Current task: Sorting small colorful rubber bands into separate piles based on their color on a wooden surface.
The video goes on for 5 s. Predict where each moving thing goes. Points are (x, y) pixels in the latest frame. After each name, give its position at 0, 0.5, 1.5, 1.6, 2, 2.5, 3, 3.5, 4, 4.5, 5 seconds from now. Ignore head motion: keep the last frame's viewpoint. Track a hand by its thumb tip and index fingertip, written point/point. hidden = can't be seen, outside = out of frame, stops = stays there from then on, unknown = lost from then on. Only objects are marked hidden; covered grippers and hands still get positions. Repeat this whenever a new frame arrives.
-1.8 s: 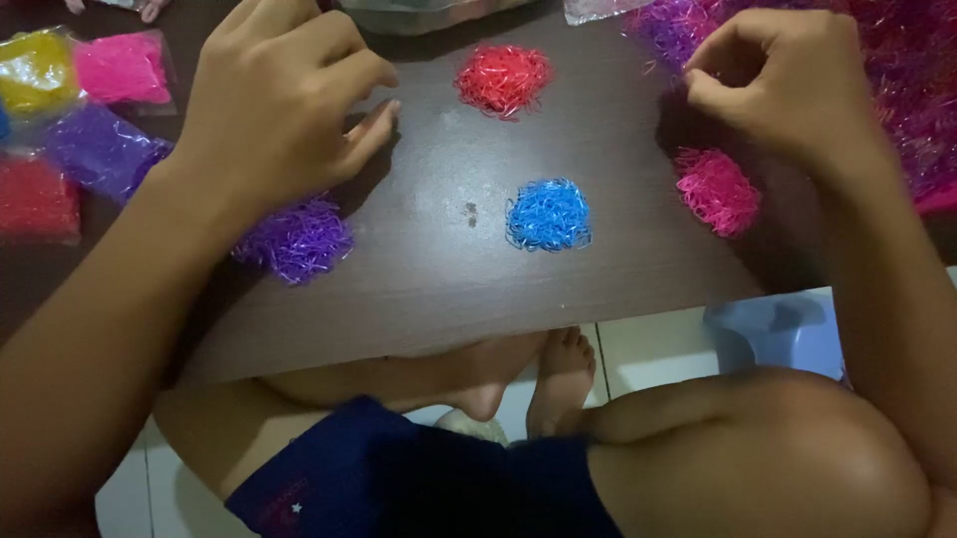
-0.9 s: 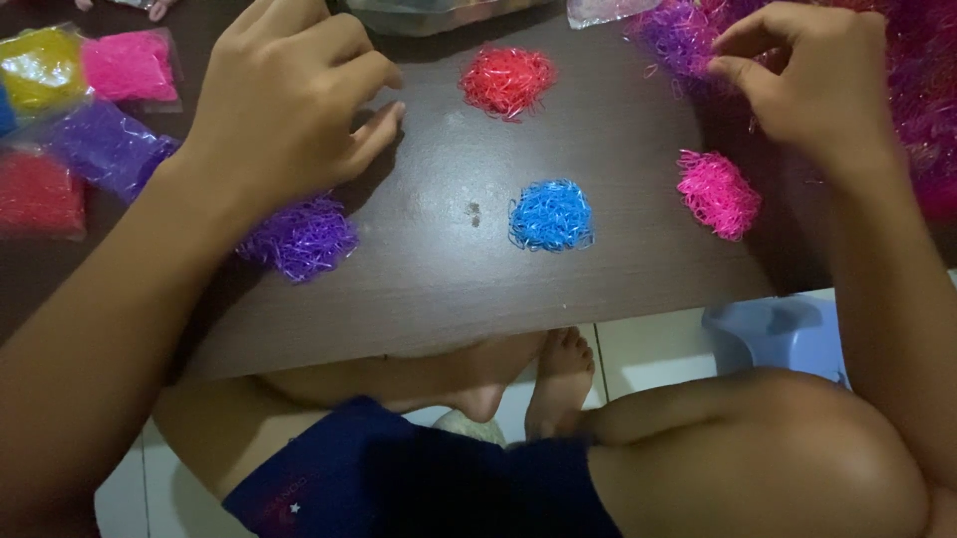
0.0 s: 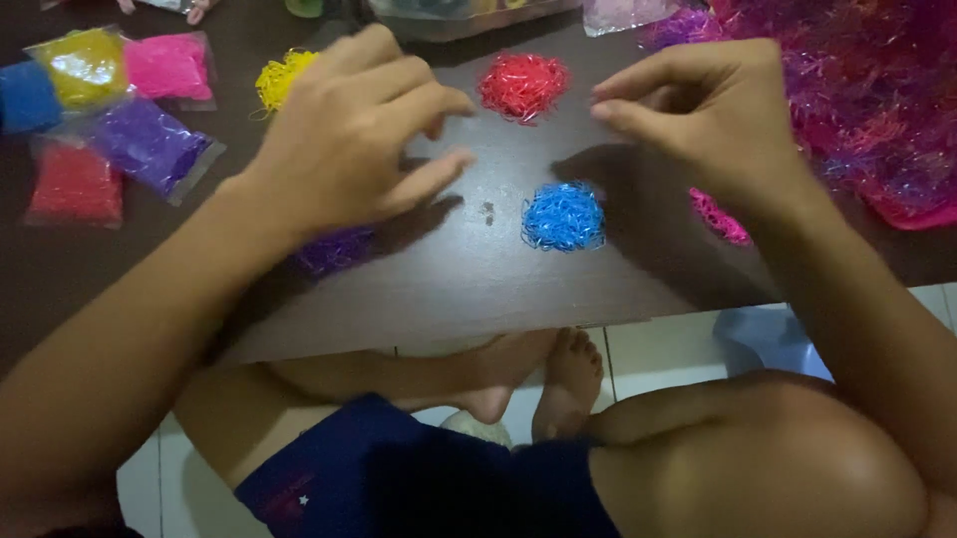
small purple rubber band: (592, 100) (499, 157) (327, 207) (335, 199) hidden hidden hidden hidden hidden hidden hidden
left hand: (469, 139)/(462, 107) (494, 174)/(485, 155) (292, 206)/(290, 207) (303, 195)/(296, 193) (419, 109)/(379, 110) (412, 108)/(373, 113) (408, 107)/(373, 117) (413, 108)/(376, 118) (408, 105)/(377, 114) (407, 106)/(370, 116) (401, 105)/(367, 115)
right hand: (600, 112)/(602, 93) (512, 164)/(510, 145) (768, 58)/(763, 39) (795, 45)/(813, 34) (818, 108)/(799, 95) (798, 121)/(808, 90) (691, 67)/(725, 29) unknown

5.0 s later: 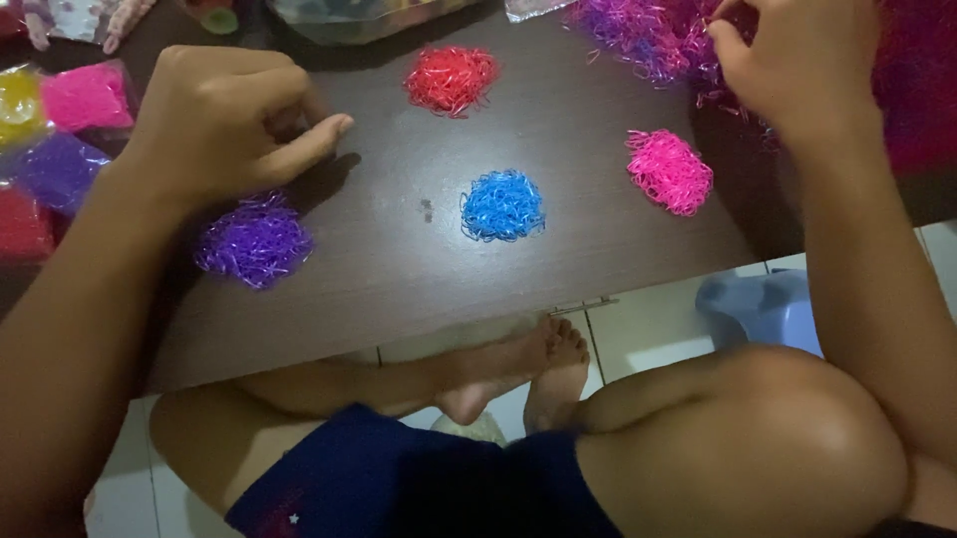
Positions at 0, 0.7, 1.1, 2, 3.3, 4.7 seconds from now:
left hand: (334, 111)/(298, 125) (336, 111)/(305, 122) (342, 112)/(308, 123) (342, 113)/(313, 123) (342, 111)/(310, 124) (269, 69)/(239, 58)
right hand: (725, 22)/(731, 16) (744, 6)/outside outside (662, 57)/(667, 46) (650, 85)/(642, 51) (684, 32)/(663, 18)

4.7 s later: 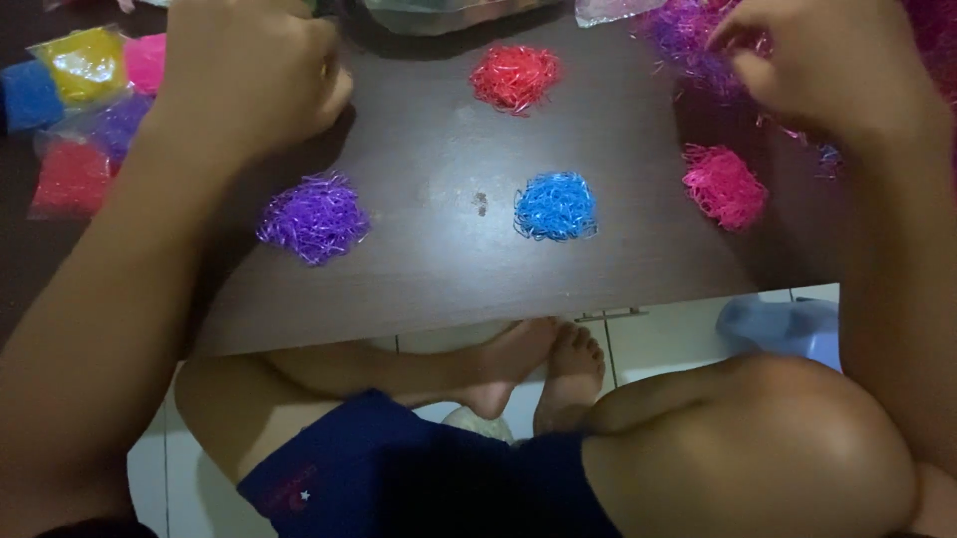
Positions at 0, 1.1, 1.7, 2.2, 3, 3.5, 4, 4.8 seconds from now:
left hand: (337, 53)/(310, 40) (338, 25)/(312, 15) (336, 34)/(310, 28) (337, 34)/(313, 24) (337, 33)/(314, 27) (338, 30)/(312, 27) (340, 30)/(314, 29) (347, 31)/(322, 23)
right hand: (742, 55)/(722, 39) (786, 83)/(763, 56) (767, 72)/(758, 54) (749, 75)/(751, 57) (708, 79)/(706, 46) (696, 88)/(690, 70) (682, 73)/(680, 67) (696, 70)/(676, 51)

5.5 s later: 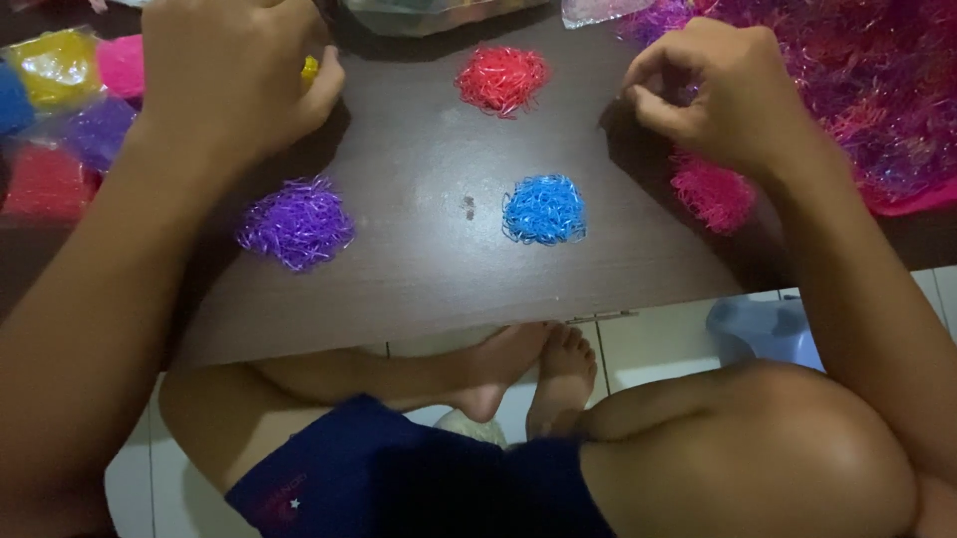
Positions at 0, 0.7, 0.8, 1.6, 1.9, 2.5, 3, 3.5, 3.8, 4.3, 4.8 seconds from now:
small red rubber band: (624, 94) (595, 105) (584, 111) (553, 99) (543, 94) hidden hidden hidden hidden hidden hidden
left hand: (327, 30)/(305, 23) (328, 41)/(302, 29) (330, 38)/(303, 27) (325, 40)/(303, 34) stops
right hand: (637, 90)/(635, 82) (602, 110)/(604, 93) (594, 114)/(596, 96) (582, 97)/(572, 80) (589, 111)/(559, 100) (716, 82)/(700, 55) (685, 92)/(687, 63) (692, 79)/(694, 69) (695, 83)/(690, 67) (692, 92)/(683, 73) (698, 85)/(689, 70)

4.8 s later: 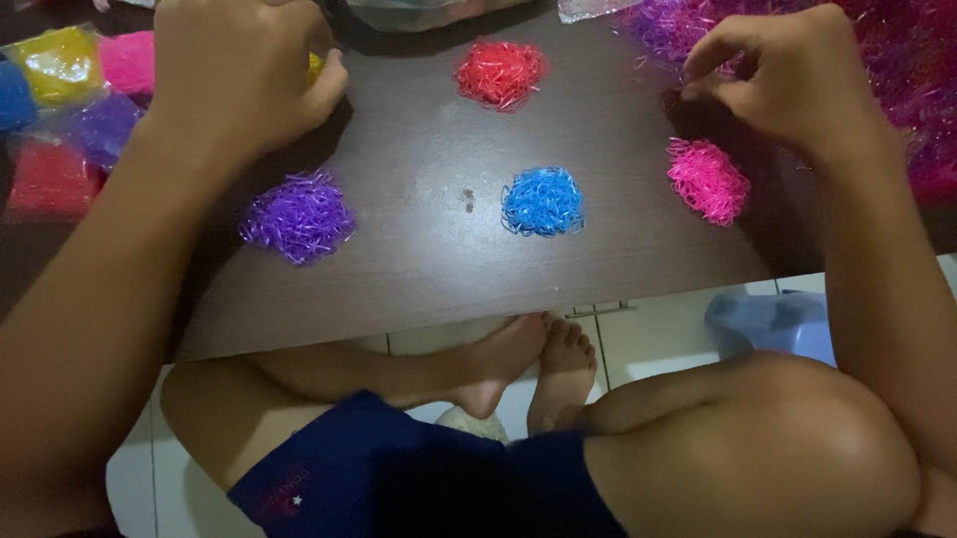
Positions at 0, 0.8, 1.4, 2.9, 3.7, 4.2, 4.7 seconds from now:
small blue rubber band: hidden hidden hidden hidden hidden (721, 52) (581, 154)
right hand: (699, 79)/(691, 64) (691, 109)/(690, 91) (740, 108)/(726, 87) (802, 54)/(801, 40) (753, 51)/(761, 28) (707, 76)/(709, 57) (601, 148)/(595, 139)

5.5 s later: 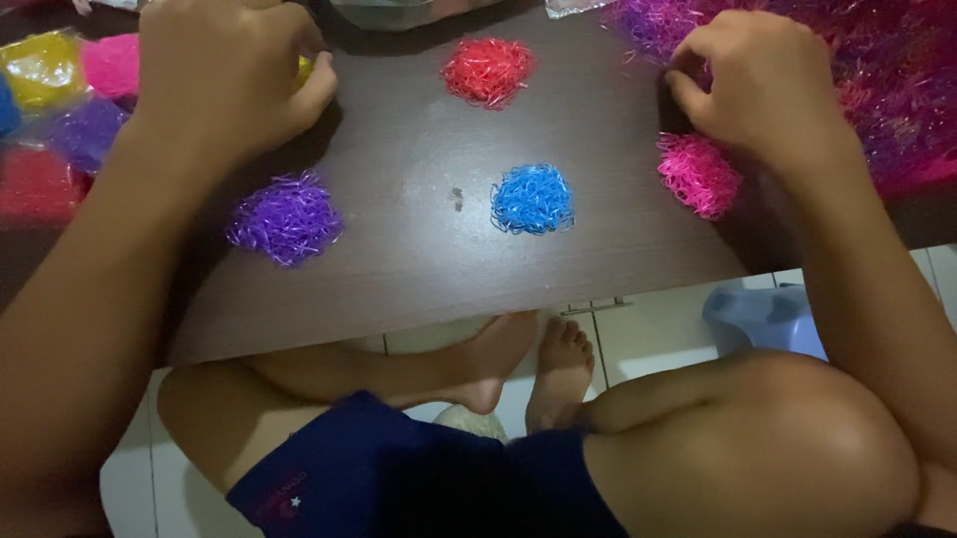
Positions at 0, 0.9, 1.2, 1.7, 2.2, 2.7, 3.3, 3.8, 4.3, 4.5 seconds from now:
small purple rubber band: hidden (594, 71) (468, 167) (364, 196) (344, 183) hidden hidden hidden hidden hidden
left hand: (323, 49)/(297, 33) (386, 87)/(390, 64) (459, 182)/(457, 154) (350, 185)/(355, 178) (340, 173)/(291, 171) (354, 95)/(314, 108) (356, 93)/(314, 119) stops
right hand: (682, 74)/(691, 57) (616, 72)/(621, 64) (494, 165)/(496, 158) (634, 32)/(649, 21) (793, 62)/(775, 50) (817, 68)/(807, 41) (836, 77)/(826, 46) (828, 49)/(827, 33) (824, 44)/(822, 33) (824, 36)/(828, 13)

